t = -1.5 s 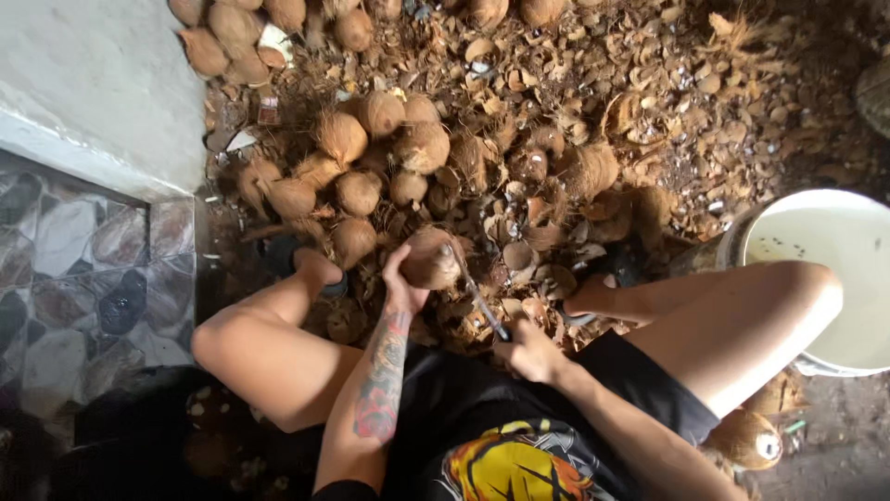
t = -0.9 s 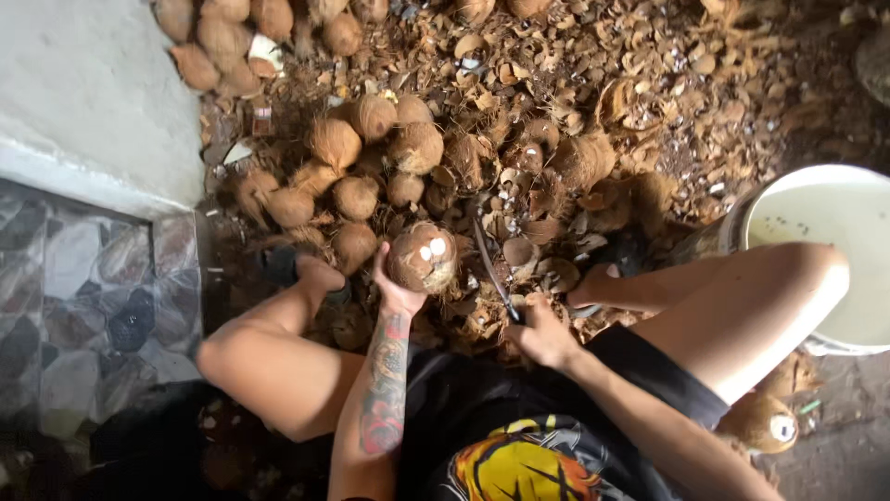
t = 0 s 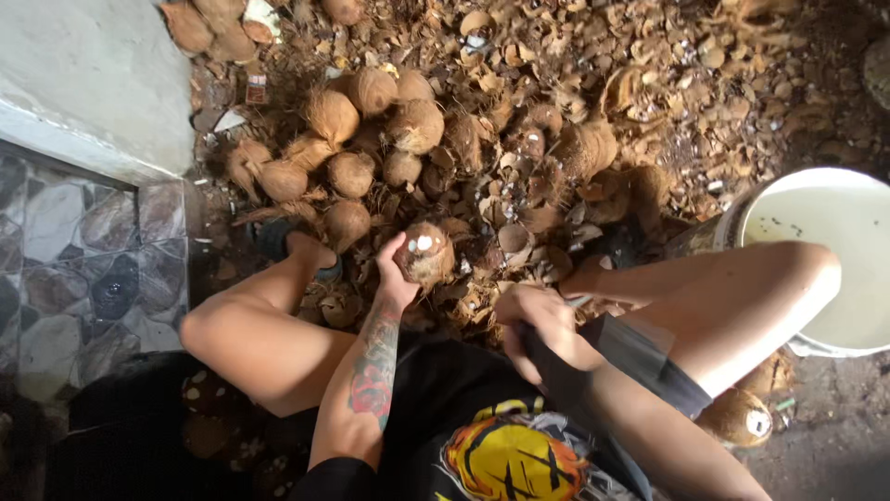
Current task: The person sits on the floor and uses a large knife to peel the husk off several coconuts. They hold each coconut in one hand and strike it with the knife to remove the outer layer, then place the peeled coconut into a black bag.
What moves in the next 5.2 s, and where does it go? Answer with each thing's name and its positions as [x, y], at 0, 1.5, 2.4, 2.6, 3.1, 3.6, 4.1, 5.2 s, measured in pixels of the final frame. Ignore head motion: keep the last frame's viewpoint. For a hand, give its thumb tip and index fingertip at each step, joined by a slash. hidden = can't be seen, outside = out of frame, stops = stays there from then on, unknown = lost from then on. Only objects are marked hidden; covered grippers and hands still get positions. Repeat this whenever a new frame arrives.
brown coconut with white chipped spots: [423, 255] [420, 251] [422, 257] [436, 263] [421, 243] [427, 248] [432, 248] [425, 235]
large curved knife: [591, 394] [509, 271] [483, 309] [499, 301] [475, 262] [588, 403] [643, 409] [459, 273]
left hand: [407, 231]/[420, 234] [390, 233]/[402, 231] [404, 231]/[416, 235] [409, 239]/[430, 249] [396, 223]/[407, 223] [410, 221]/[413, 233] [414, 221]/[426, 228] [397, 218]/[420, 206]
right hand: [507, 325]/[495, 331] [515, 326]/[528, 347] [508, 348]/[505, 318] [505, 342]/[508, 338] [498, 326]/[502, 327] [495, 330]/[491, 327] [509, 337]/[515, 339] [490, 339]/[500, 326]

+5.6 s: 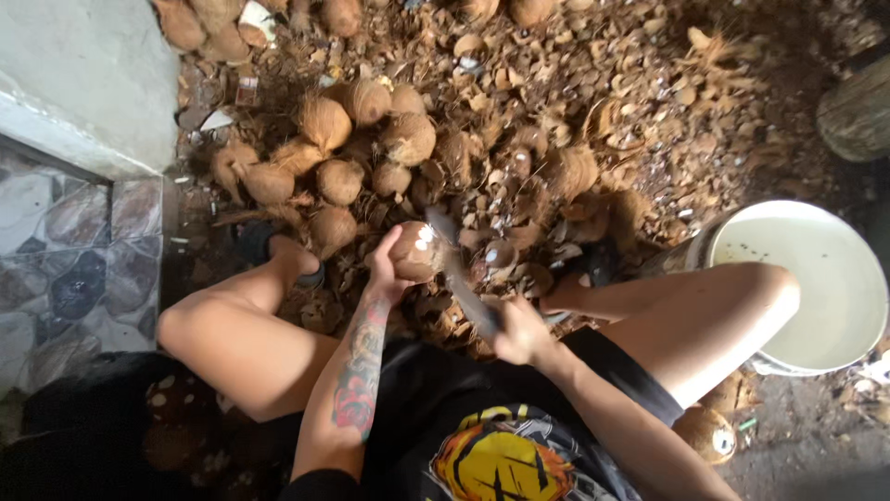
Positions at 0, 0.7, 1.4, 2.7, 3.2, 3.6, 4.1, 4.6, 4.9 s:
large curved knife: [463, 285] [529, 296] [616, 432] [464, 296] [651, 445] [507, 272] [490, 269] [492, 299] [634, 327]
left hand: [399, 226]/[423, 233] [391, 226]/[424, 229] [397, 217]/[401, 232] [399, 223]/[414, 231] [397, 239]/[412, 245] [388, 216]/[401, 220] [385, 217]/[409, 218] [395, 224]/[408, 230] [401, 238]/[418, 254]
right hand: [485, 327]/[483, 327] [495, 376]/[504, 386] [493, 344]/[505, 354] [478, 343]/[479, 332] [517, 344]/[510, 355] [491, 317]/[499, 332] [499, 319]/[507, 335] [479, 324]/[483, 337] [520, 332]/[511, 346]

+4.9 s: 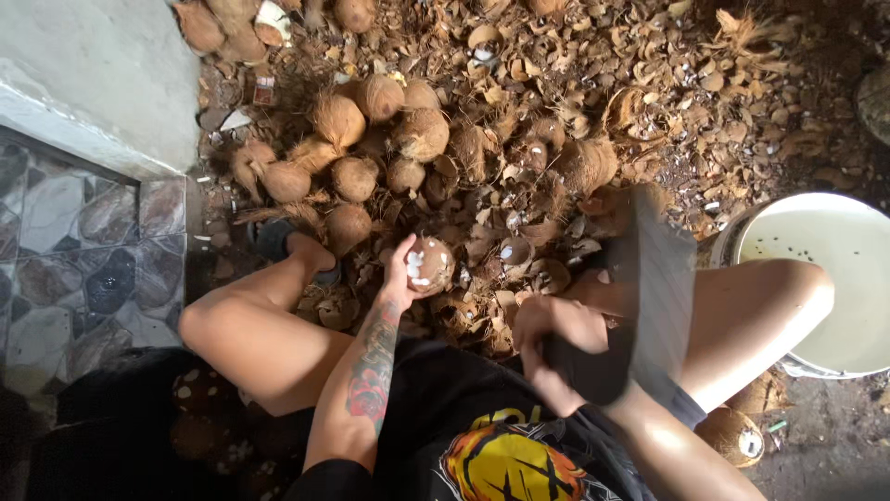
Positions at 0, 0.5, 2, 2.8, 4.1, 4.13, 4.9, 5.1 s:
brown coconut with white chipped spots: [427, 266] [427, 251] [419, 259] [419, 261] [435, 252] [433, 245] [439, 257] [428, 267]
large curved knife: [651, 327] [524, 286] [501, 306] [566, 270] [492, 287] [491, 291] [514, 281] [614, 447]
left hand: [414, 237]/[431, 253] [408, 219]/[420, 224] [394, 231]/[404, 237] [398, 235]/[414, 241] [414, 223]/[430, 238] [413, 224]/[429, 232] [421, 233]/[433, 229] [413, 238]/[431, 248]
right hand: [532, 332]/[522, 346] [511, 338]/[521, 339] [499, 335]/[505, 332] [507, 328]/[509, 332] [502, 341]/[502, 348] [501, 342]/[502, 350] [497, 324]/[506, 344] [541, 435]/[522, 363]

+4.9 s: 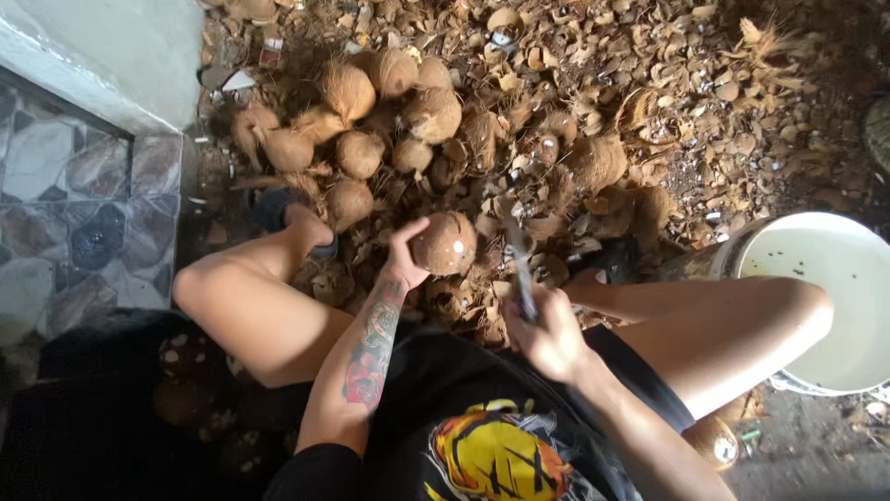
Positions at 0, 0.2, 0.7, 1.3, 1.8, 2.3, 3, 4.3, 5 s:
brown coconut with white chipped spots: [444, 244] [430, 253] [439, 257] [425, 250] [429, 239] [430, 241] [428, 238] [436, 234] [448, 258]
large curved knife: [523, 271] [617, 441] [630, 303] [620, 278] [483, 249] [488, 279] [452, 288] [462, 276] [538, 175]
left hand: [427, 218]/[439, 215] [418, 223]/[435, 234] [427, 226]/[436, 235] [414, 224]/[412, 232] [392, 219]/[430, 201] [413, 225]/[425, 207] [417, 209]/[415, 210] [427, 209]/[425, 210] [446, 225]/[433, 233]
right hand: [502, 313]/[510, 334] [545, 425]/[529, 352] [507, 338]/[529, 274] [521, 333]/[534, 329] [481, 305]/[495, 317] [468, 305]/[479, 313] [494, 334]/[492, 317] [496, 314]/[494, 303] [533, 212]/[548, 203]

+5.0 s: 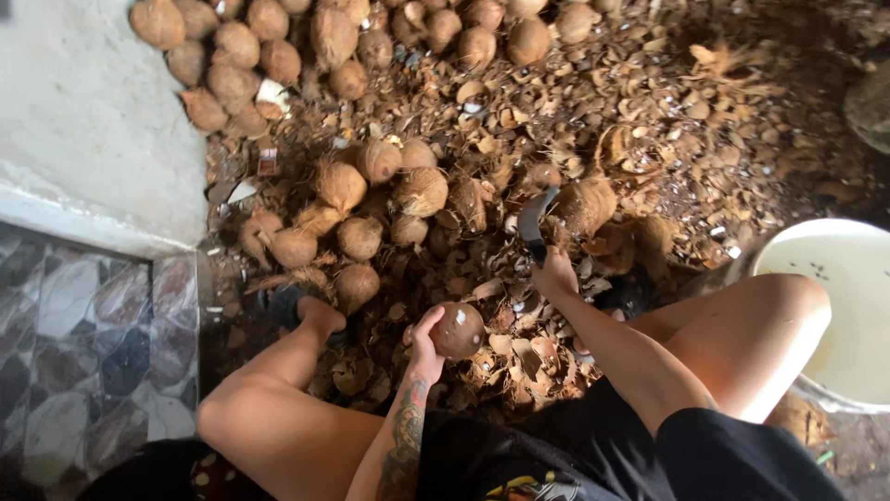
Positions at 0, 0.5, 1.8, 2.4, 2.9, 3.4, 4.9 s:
brown coconut with white chipped spots: [456, 330] [439, 313] [241, 464] [225, 478] hidden hidden hidden
left hand: [448, 299]/[438, 306] [419, 290]/[428, 290] outside/[231, 466] [135, 479]/[157, 462] [363, 219]/[377, 213] [479, 317]/[470, 307] [454, 285]/[442, 275]
right hand: [533, 264]/[547, 252] [515, 239]/[523, 231] [255, 455]/[259, 420] [223, 395]/[202, 385] [585, 156]/[582, 150] [525, 281]/[557, 261] [505, 279]/[543, 274]

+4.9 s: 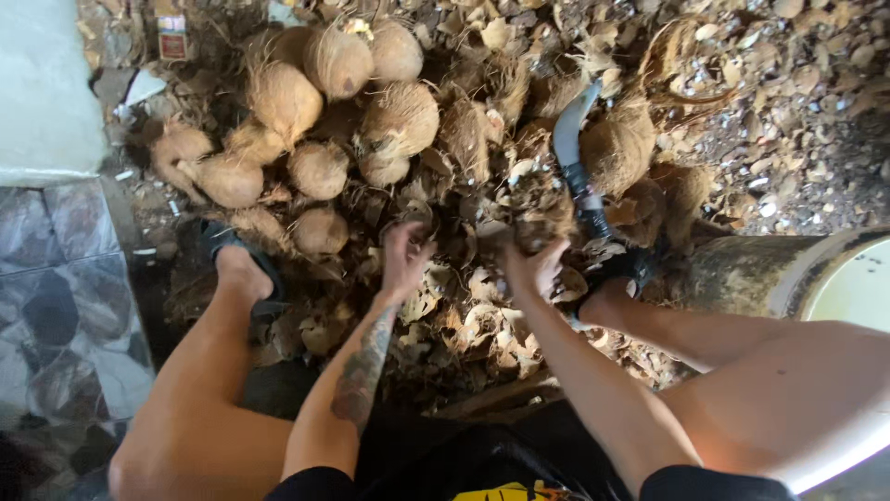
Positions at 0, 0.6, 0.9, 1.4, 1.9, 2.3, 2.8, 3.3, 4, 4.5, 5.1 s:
large hairy coconut: hidden hidden hidden [520, 256] [517, 255] [507, 258] [458, 322] [465, 367] [478, 350] [492, 388] [467, 331]
bunch of coconut husk scraps: [535, 227] [510, 221] [509, 218] [496, 82] hidden hidden hidden hidden hidden hidden hidden
left hand: [436, 241]/[421, 223] [516, 247]/[480, 206] [490, 262]/[483, 233] [470, 122]/[455, 82] [405, 202]/[400, 191] [412, 223]/[409, 207] [418, 272]/[446, 240] [451, 315]/[441, 266] [462, 323]/[470, 286] [477, 354]/[478, 289] [421, 310]/[445, 266]
right hand: [498, 233]/[544, 228] [514, 190]/[565, 214] [506, 224]/[539, 219] [500, 76]/[502, 80] [498, 244]/[535, 243] [500, 245]/[536, 247] [480, 302]/[498, 244] [501, 331]/[503, 300] [521, 280]/[511, 275] [562, 254]/[547, 254] [526, 282]/[519, 280]

